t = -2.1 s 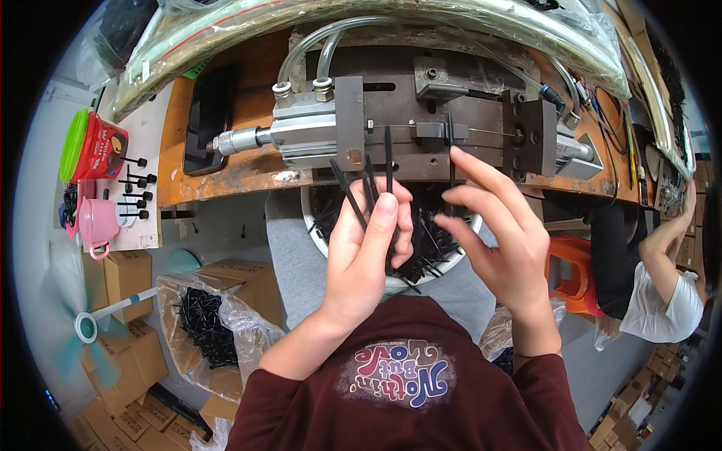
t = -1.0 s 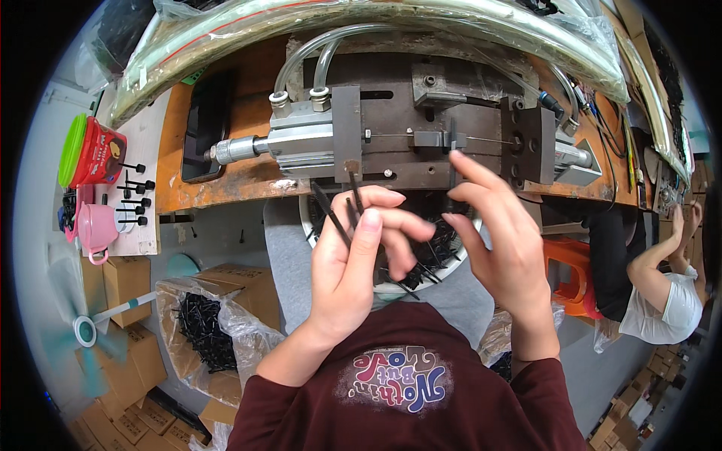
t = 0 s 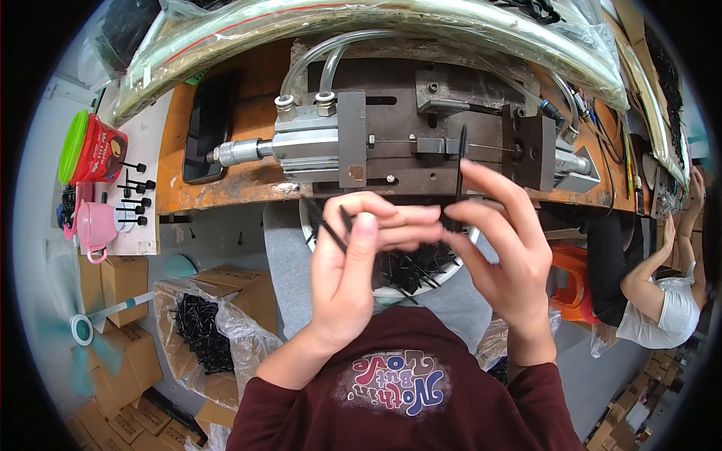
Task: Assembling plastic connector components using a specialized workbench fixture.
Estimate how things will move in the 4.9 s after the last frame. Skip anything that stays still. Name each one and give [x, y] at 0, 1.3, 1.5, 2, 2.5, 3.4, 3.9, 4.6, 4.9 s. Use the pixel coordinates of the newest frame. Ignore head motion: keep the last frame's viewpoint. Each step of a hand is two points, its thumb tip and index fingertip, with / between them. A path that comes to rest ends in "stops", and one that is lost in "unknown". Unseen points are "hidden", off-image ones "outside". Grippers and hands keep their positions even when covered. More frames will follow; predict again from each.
bunch of black plastic stems: [335, 229] [355, 239] [372, 232] [410, 205] [447, 272] [442, 154] [440, 143] hidden hidden
black plastic stem connector: [459, 178] [442, 159] [442, 153] [447, 182] hidden hidden hidden hidden hidden
left hand: [367, 213]/[389, 207] [379, 225]/[408, 214] [419, 275]/[427, 203] [391, 274]/[391, 213] [434, 337]/[438, 308] [437, 217]/[439, 196] [441, 210]/[442, 188] [345, 264]/[314, 229] [365, 291]/[334, 224]
right hand: [453, 231]/[461, 208] [441, 217]/[450, 200] [446, 211]/[454, 196] [535, 411]/[543, 397] outside [568, 329]/[550, 323] [512, 271]/[504, 274] [418, 273]/[393, 239] [411, 262]/[388, 216]

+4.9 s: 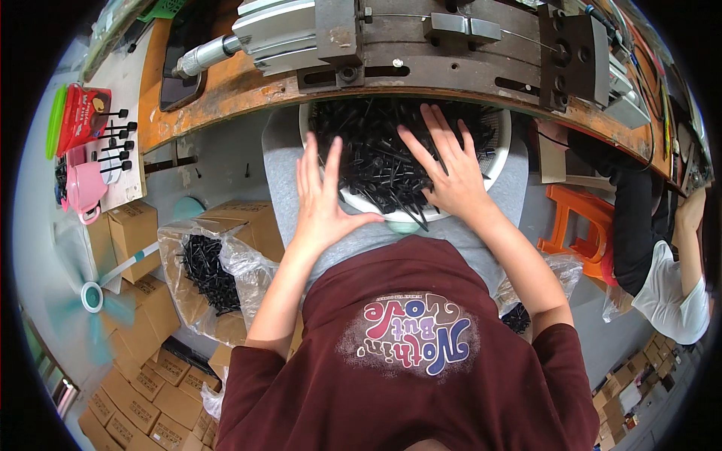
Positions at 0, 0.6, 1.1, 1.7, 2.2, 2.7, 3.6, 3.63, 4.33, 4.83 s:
left hand: [375, 216]/[336, 138] [386, 212]/[362, 135] [304, 145]/[300, 139] [303, 113]/[303, 107] [307, 164]/[270, 140] [360, 198]/[333, 161] [364, 197]/[339, 158] [365, 197]/[339, 158] [368, 189]/[345, 146] [457, 214]/[498, 149]
right hand: [428, 185]/[400, 128] [434, 178]/[424, 116] [506, 134]/[511, 126] [488, 177]/[501, 186] [617, 43]/[618, 31] unknown

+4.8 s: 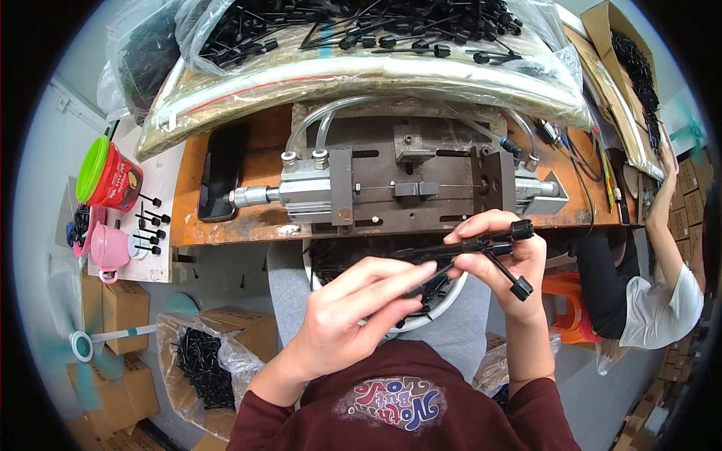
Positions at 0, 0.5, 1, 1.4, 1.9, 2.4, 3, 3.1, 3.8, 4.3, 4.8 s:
bunch of black plastic stems: [474, 248] [513, 241] [503, 267] [476, 289] [507, 286] [495, 286] [500, 283] [500, 283] [470, 292] [503, 291] [465, 232]
bent black plastic stem connector: hidden hidden hidden hidden hidden hidden hidden hidden hidden [417, 193] [402, 226]
left hand: [413, 310]/[429, 270] [421, 259]/[421, 237] [418, 244]/[420, 223] [459, 293]/[461, 251] [425, 252]/[421, 232] [436, 262]/[432, 231] [419, 249]/[422, 227] [418, 246]/[420, 225] [456, 306]/[464, 267] [418, 254]/[423, 232] [397, 275]/[406, 251]
right hand: [457, 259]/[462, 230] [484, 239]/[511, 221] [476, 258]/[496, 248] [463, 283]/[467, 260] [489, 268]/[501, 257] [475, 271]/[490, 261] [483, 260]/[497, 253] [483, 262]/[497, 255] [462, 274]/[468, 255] [456, 325]/[503, 246] [427, 277]/[446, 253]

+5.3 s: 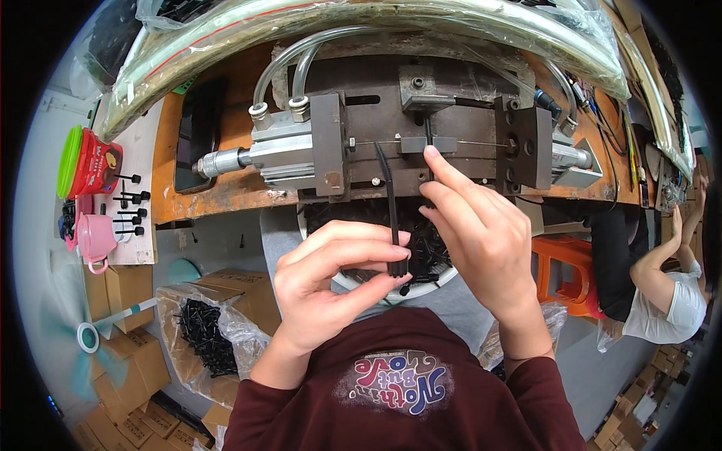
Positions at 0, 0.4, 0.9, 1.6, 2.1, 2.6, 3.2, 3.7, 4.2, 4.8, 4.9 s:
bent black plastic stem connector: [393, 214] [403, 229] [383, 304] [161, 287] [112, 214] [158, 144] [156, 151] stops
left hand: [393, 278]/[393, 250] [396, 306]/[392, 276] [384, 322]/[382, 301] [171, 295]/[156, 279] [125, 210]/[122, 211] [160, 146]/[148, 147] [228, 277]/[202, 248] [327, 298]/[325, 285] [358, 297]/[366, 285] [376, 309]/[381, 281] [372, 295]/[380, 265]
right hand: [441, 217]/[439, 193] [436, 207]/[437, 189] [418, 183]/[393, 195] unknown

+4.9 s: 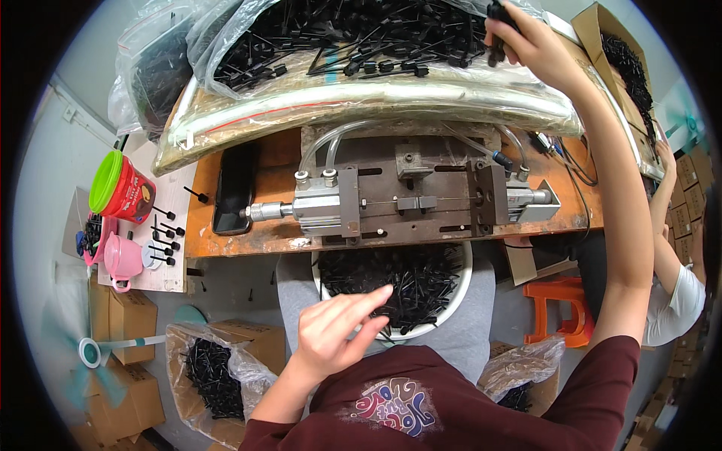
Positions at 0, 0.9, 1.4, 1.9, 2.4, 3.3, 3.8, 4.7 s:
bunch of black plastic stems: [496, 29] [510, 180] [512, 226] [464, 244] [508, 238] [457, 263] [476, 261] [474, 274]
black plastic stem connector: hidden [425, 241] [417, 202] [418, 211] hidden hidden hidden hidden
left hand: [379, 315]/[384, 288] [417, 289]/[423, 266] [415, 256]/[420, 236] [446, 275]/[446, 248] [425, 273]/[430, 245] [439, 267]/[442, 224] [407, 264]/[415, 222] [441, 316]/[460, 292]
right hand: [489, 25]/[489, 28] [521, 170]/[500, 173] [499, 236]/[490, 234] [456, 276]/[453, 255] [485, 251]/[475, 257] [449, 292]/[451, 292] [468, 272]/[464, 280] [484, 250]/[475, 268]

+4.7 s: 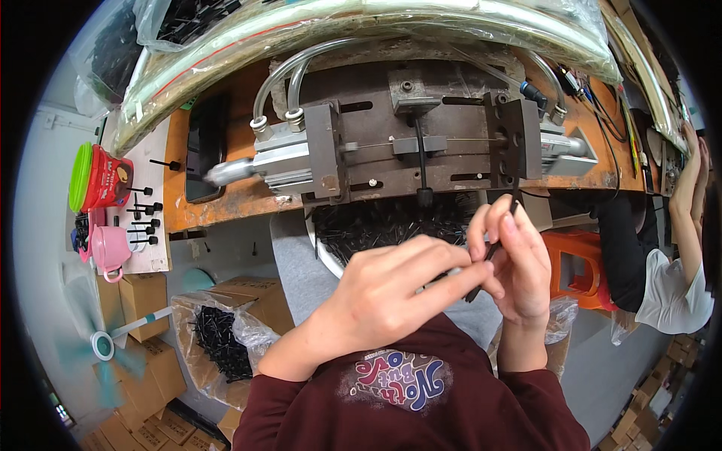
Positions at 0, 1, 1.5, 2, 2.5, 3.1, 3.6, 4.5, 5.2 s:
bunch of black plastic stems: [496, 246] [547, 212] [470, 235] [419, 160] [419, 146] [421, 142] [417, 147] hidden hidden
black plastic stem connector: hidden hidden hidden hidden hidden hidden [473, 142] [422, 138] [433, 181]
left hand: [451, 292]/[477, 267] [441, 224]/[438, 200] [460, 238]/[467, 214] [425, 248]/[455, 224] [415, 221]/[425, 197] [420, 211]/[425, 191] [451, 221]/[452, 179] [429, 207]/[427, 191] [447, 252]/[444, 218]
right hand: [509, 212]/[496, 234] [548, 228]/[508, 203] [507, 207]/[428, 147] outside [573, 23]/[578, 21] [563, 18]/[557, 7] [458, 95]/[477, 122] outside outside

